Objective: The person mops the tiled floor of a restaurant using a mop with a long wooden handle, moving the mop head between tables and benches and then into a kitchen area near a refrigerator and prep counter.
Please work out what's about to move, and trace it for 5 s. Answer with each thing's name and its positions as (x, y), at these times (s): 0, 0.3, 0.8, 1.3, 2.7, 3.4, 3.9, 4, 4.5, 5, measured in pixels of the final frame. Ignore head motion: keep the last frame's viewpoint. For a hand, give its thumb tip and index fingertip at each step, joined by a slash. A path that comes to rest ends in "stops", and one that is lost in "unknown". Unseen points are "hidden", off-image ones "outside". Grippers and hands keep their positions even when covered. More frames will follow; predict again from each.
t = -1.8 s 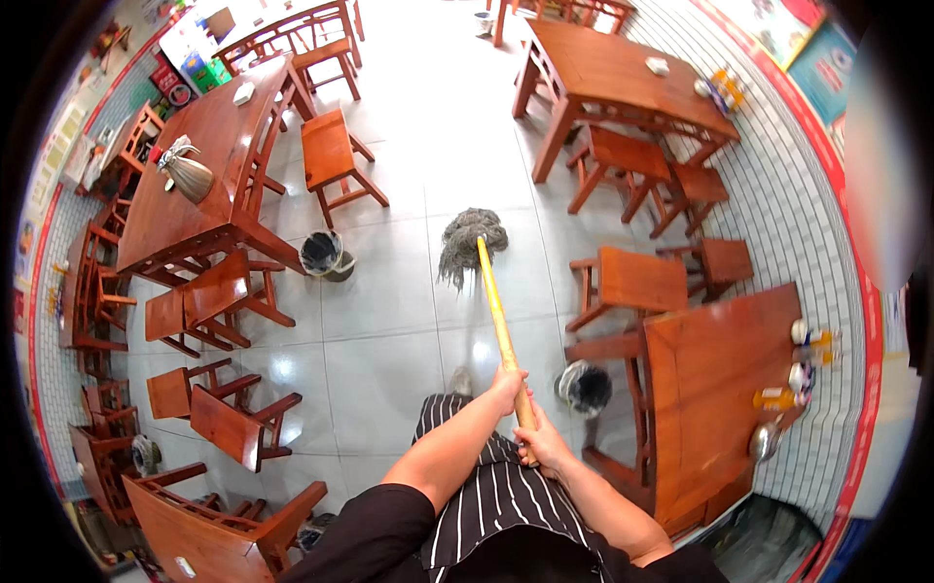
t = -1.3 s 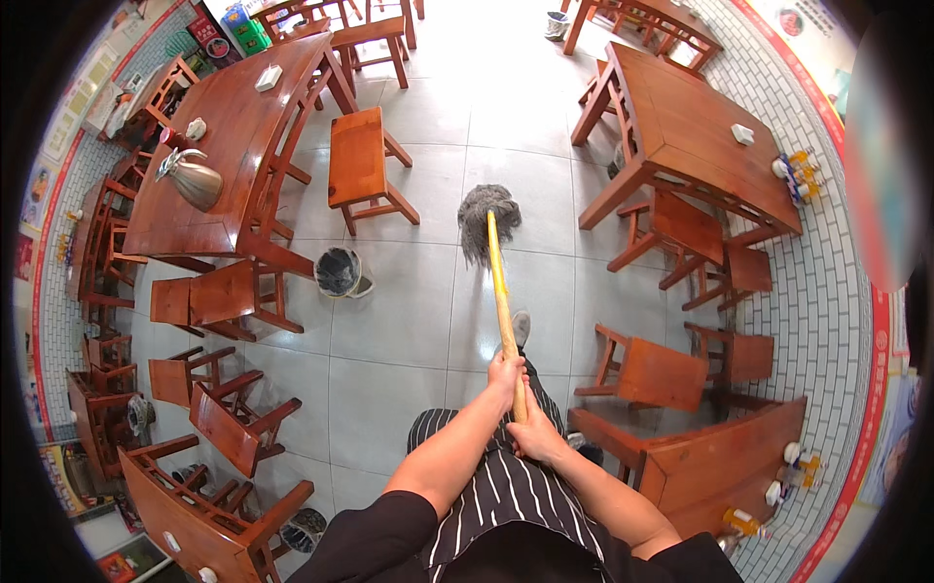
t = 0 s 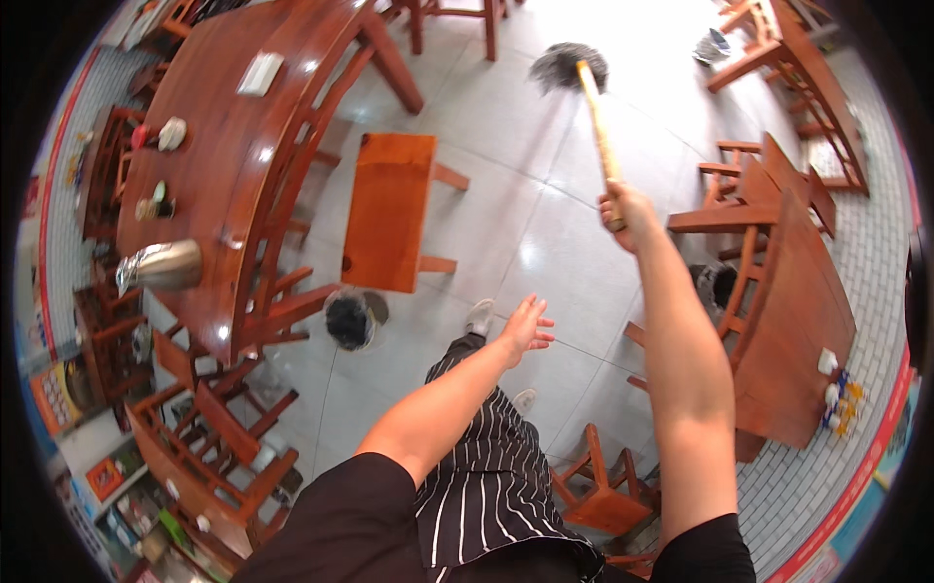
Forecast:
string mop with long yellow wooden handle: (600, 131) (558, 193) (564, 376) (580, 341) (568, 370) (403, 336) (337, 300) (347, 298) (491, 375) (430, 337)
left hand: (538, 300)/(529, 294) (530, 315)/(521, 312) (569, 429)/(567, 425) (387, 309)/(386, 317) (587, 362)/(586, 367) (439, 330)/(441, 329) (376, 303)/(354, 299) (378, 311)/(352, 305) (555, 406)/(519, 402) (472, 347)/(439, 343)
right hand: (599, 186)/(598, 192) (549, 301)/(549, 309) (591, 544)/(594, 539) (690, 530)/(688, 524) (662, 564)/(667, 531) (634, 522)/(626, 492) (413, 384)/(424, 395) (427, 399)/(438, 410) (629, 501)/(636, 507) (543, 448)/(552, 451)

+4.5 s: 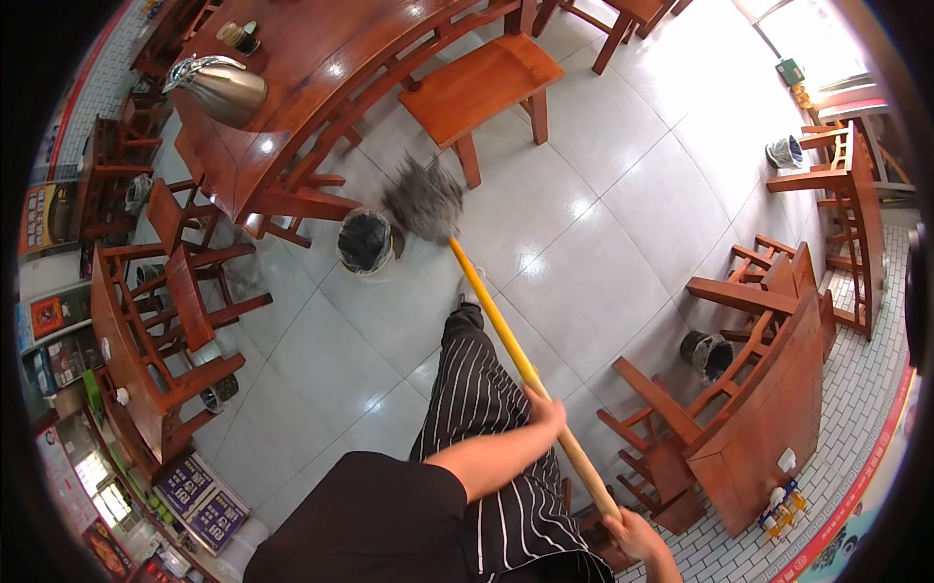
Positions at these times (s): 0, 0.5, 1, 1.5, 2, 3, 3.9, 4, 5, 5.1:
string mop with long yellow wooden handle: (511, 344) (467, 281) (404, 195) (522, 334) (420, 234) (574, 370) (586, 361) (605, 374) (524, 246) (536, 267)
left hand: (554, 402)/(519, 384) (499, 310)/(466, 293) (429, 219)/(406, 213) (584, 406)/(561, 400) (454, 256)/(448, 260) (582, 435)/(563, 417) (584, 441)/(561, 409) (596, 460)/(575, 429) (535, 284)/(522, 278) (549, 310)/(530, 298)
right hand: (605, 517)/(607, 525) (548, 431)/(551, 439) (441, 283)/(444, 297) (633, 510)/(633, 513) (519, 354)/(539, 354) (583, 543)/(584, 544) (589, 549)/(572, 555) (597, 564)/(577, 574) (541, 429)/(549, 422) (548, 454)/(554, 449)

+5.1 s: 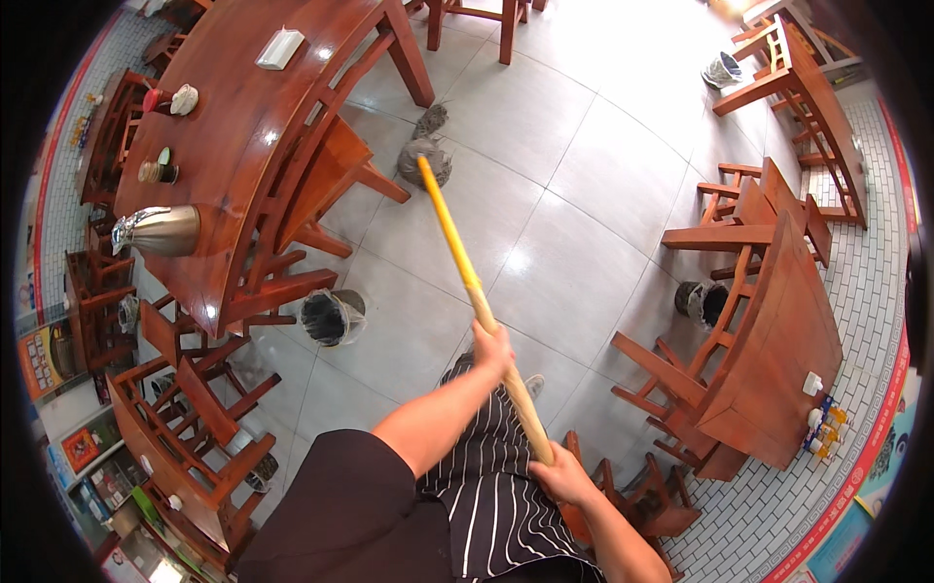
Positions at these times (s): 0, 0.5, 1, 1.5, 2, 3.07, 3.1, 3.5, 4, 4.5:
string mop with long yellow wooden handle: (476, 296) (545, 316) (425, 174) (429, 144) (552, 285) (428, 188) (430, 193) (448, 260) (477, 403) (463, 522)
left hand: (505, 328)/(486, 322) (517, 316)/(498, 291) (254, 166)/(232, 175) unknown
right hand: (533, 467)/(541, 459) (638, 488)/(649, 487) (477, 254)/(491, 279) (496, 215)/(508, 232) (675, 471)/(680, 483) (412, 311)/(411, 332) (409, 313)/(407, 333) (426, 390)/(438, 387) (432, 508)/(426, 499) outside

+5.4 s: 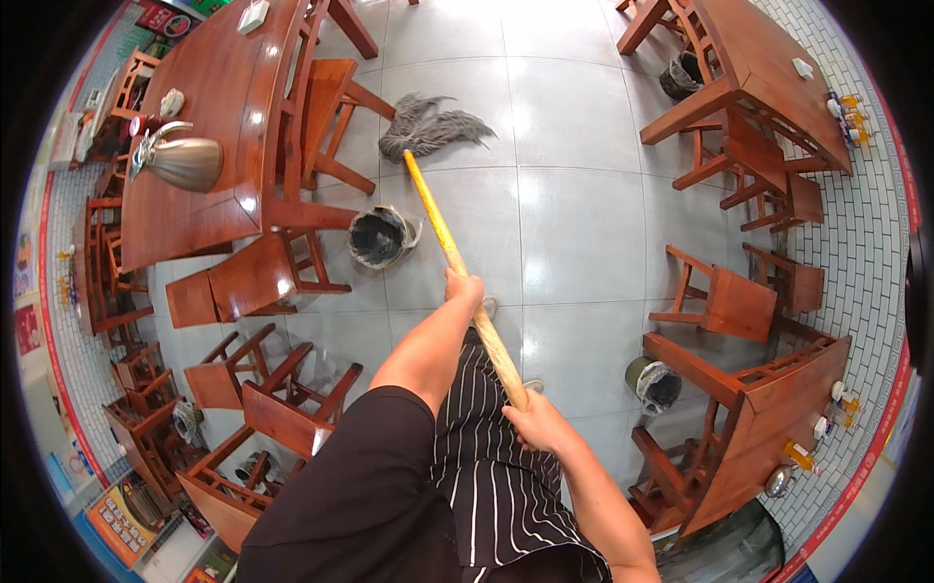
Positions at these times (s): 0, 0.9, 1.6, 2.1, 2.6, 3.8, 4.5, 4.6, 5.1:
string mop with long yellow wooden handle: (451, 255) (446, 229) (474, 306) (578, 460) (466, 475) (533, 548) (417, 525) (418, 528) (516, 550)
left hand: (475, 283)/(455, 272) (507, 251)/(490, 256) (506, 335)/(472, 318) (617, 477)/(581, 463) (515, 469)/(486, 462) (587, 560)/(558, 549) (441, 517)/(424, 508) (448, 520)/(430, 512) (532, 580)/(514, 560)
right hand: (508, 412)/(517, 411) (570, 344)/(571, 307) (542, 435)/(550, 412) outside/(647, 565) (569, 577)/(570, 552) outside outside/(486, 570) outside/(492, 575) outside

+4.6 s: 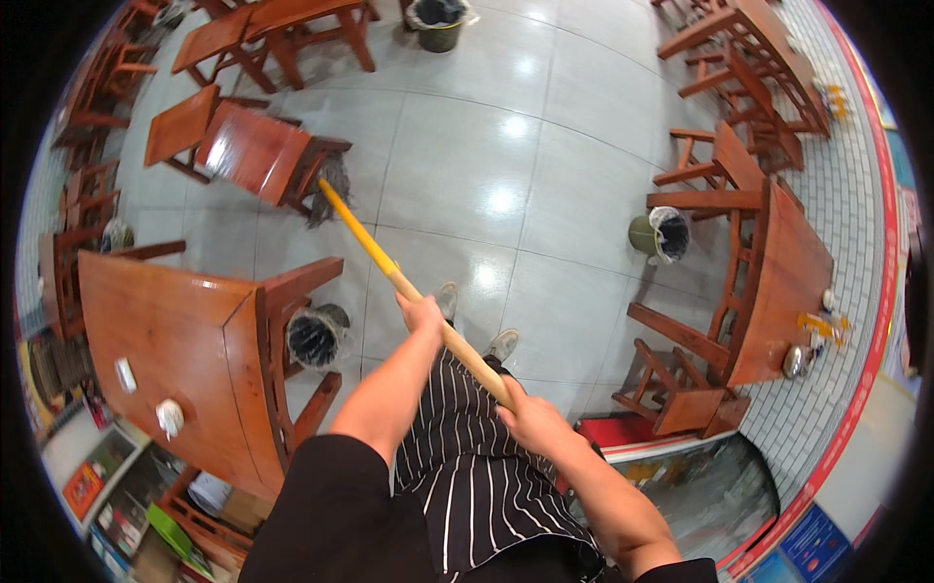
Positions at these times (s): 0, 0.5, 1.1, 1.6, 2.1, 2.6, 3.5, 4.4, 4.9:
string mop with long yellow wooden handle: (401, 283) (544, 359) (608, 207) (665, 81) (648, 85) (676, 59) (558, 234) (647, 62) (550, 142)
left hand: (441, 301)/(413, 291) (557, 434)/(529, 397) (605, 265)/(589, 243) (630, 133)/(619, 144) (630, 122)/(622, 117) (656, 76)/(650, 73) (510, 301)/(497, 282) (624, 81)/(619, 69) (510, 221)/(503, 181)
right hand: (511, 411)/(519, 382) (562, 551)/(566, 549) (600, 334)/(598, 337) (660, 136)/(650, 144) (668, 157)/(662, 162) (681, 86)/(673, 87) (415, 391)/(420, 396) (617, 79)/(614, 83) (490, 298)/(467, 298)

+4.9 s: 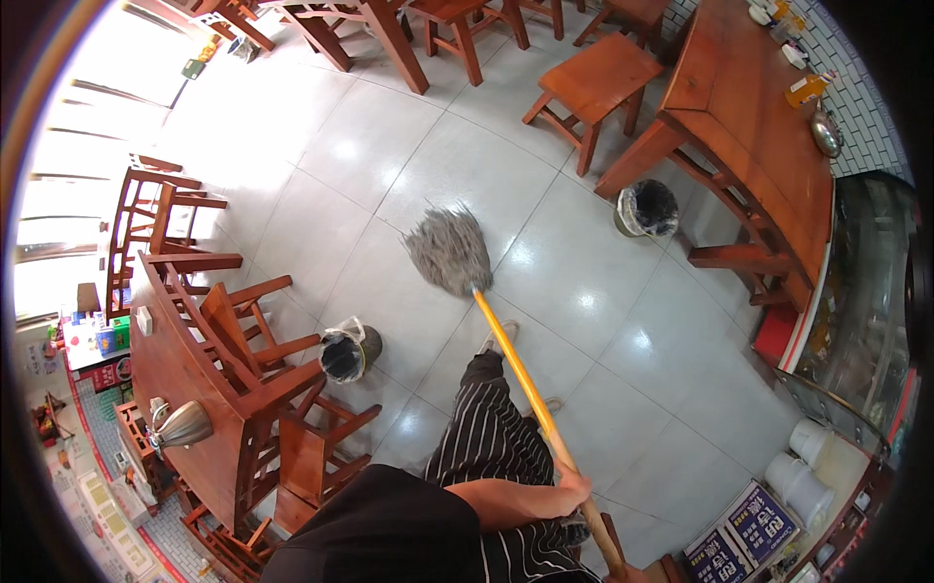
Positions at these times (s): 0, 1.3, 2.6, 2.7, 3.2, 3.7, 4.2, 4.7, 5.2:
string mop with long yellow wooden handle: (528, 388) (356, 160) (290, 111) (281, 113) (236, 71) (259, 74) (250, 81) (192, 89) (171, 109)
left hand: (583, 472)/(549, 453) (392, 186)/(381, 190) (331, 118)/(320, 136) (317, 117)/(307, 135) (251, 100)/(258, 111) (275, 79)/(279, 92) (272, 70)/(275, 77) (168, 137)/(164, 143) (132, 174)/(128, 186)
right hand: (618, 556)/(611, 554) (379, 229)/(388, 236) (261, 114)/(255, 127) (260, 110)/(253, 122) (250, 82)/(253, 87) (269, 81)/(275, 83) (249, 45)/(260, 41) (198, 68)/(207, 63) (181, 90)/(187, 85)

